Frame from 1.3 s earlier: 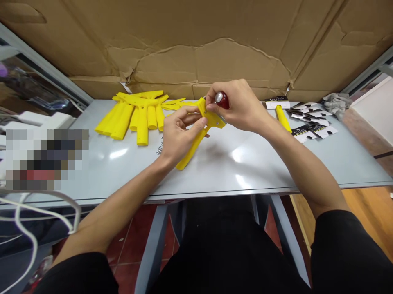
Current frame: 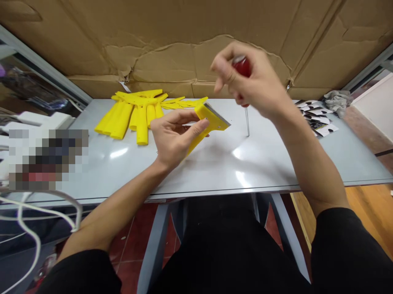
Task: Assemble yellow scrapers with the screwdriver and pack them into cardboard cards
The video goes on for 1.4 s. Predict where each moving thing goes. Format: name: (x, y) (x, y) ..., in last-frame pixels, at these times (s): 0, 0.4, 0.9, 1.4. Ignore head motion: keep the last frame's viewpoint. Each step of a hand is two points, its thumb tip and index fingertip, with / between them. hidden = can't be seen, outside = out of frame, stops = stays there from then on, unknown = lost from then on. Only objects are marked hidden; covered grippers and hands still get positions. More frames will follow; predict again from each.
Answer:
red-handled screwdriver: (244, 91) (266, 81) (265, 88) (268, 78)
left hand: (210, 123)/(204, 118) (235, 144)/(236, 146) (228, 143)/(224, 142) (228, 141)/(222, 143)
right hand: (204, 70)/(219, 73) (251, 63)/(255, 51) (255, 42)/(269, 57) outside/(273, 14)

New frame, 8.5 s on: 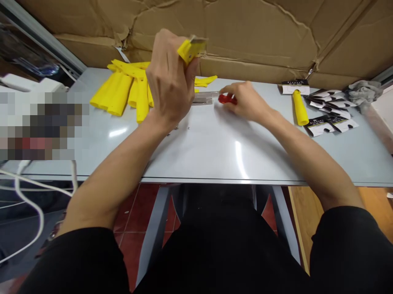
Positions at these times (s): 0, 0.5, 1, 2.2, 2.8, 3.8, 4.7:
yellow scraper with blade: (186, 53) (195, 64) (166, 57) (161, 66) (178, 71) (182, 76) (167, 65)
red-handled screwdriver: (238, 100) (223, 119) (225, 143) stops
black and white cardboard card: (319, 126) (319, 126) hidden (203, 128) (220, 118) (217, 114) (187, 146)
left hand: (196, 61)/(198, 53) (202, 67)/(194, 64) (160, 14)/(163, 37) (157, 43)/(152, 47) (179, 58)/(165, 54) (184, 59)/(145, 37) (158, 49)/(135, 35)
right hand: (229, 106)/(220, 99) (219, 114)/(217, 104) unknown

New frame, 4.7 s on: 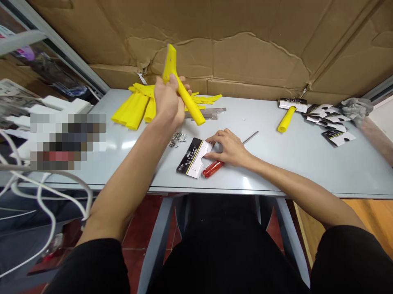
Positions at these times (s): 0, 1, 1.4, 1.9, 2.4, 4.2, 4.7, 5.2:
yellow scraper with blade: (181, 87) (197, 86) (217, 103) (240, 89) (227, 104) (291, 112) (292, 111) (294, 116)
red-handled screwdriver: (226, 158) (226, 158) (226, 158) (226, 158) (226, 158) (226, 158) (226, 158) (238, 139)
black and white cardboard card: (195, 158) (219, 122) (223, 120) (245, 103) (221, 82) (290, 101) stops
left hand: (174, 76)/(156, 66) (207, 82)/(190, 74) (228, 99)/(213, 94) (228, 112)/(227, 96) (214, 90)/(205, 92) (277, 101)/(274, 95) (251, 139)/(250, 138) (232, 150)/(237, 143)
right hand: (203, 157)/(204, 143) (230, 120)/(233, 122) (233, 115)/(236, 114) (256, 103)/(254, 99) (236, 116)/(228, 118) (287, 124)/(285, 117) (284, 123)/(285, 113) (249, 141)/(237, 135)

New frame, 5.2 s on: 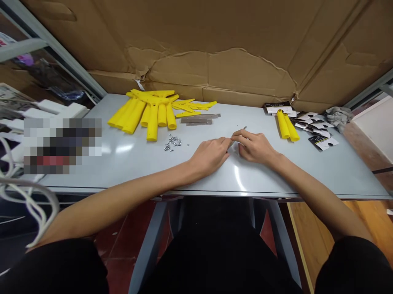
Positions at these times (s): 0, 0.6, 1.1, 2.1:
red-handled screwdriver: (230, 143) (228, 141) (238, 139) (249, 137)
yellow scraper handle: (153, 118) (151, 120) (193, 94) (230, 138)
left hand: (226, 153)/(230, 147) (167, 114)/(161, 106) (195, 97)/(196, 90) (231, 142)/(240, 136)
right hand: (241, 146)/(230, 139) (230, 142)/(222, 139) (240, 142)/(233, 139) (247, 129)/(247, 129)

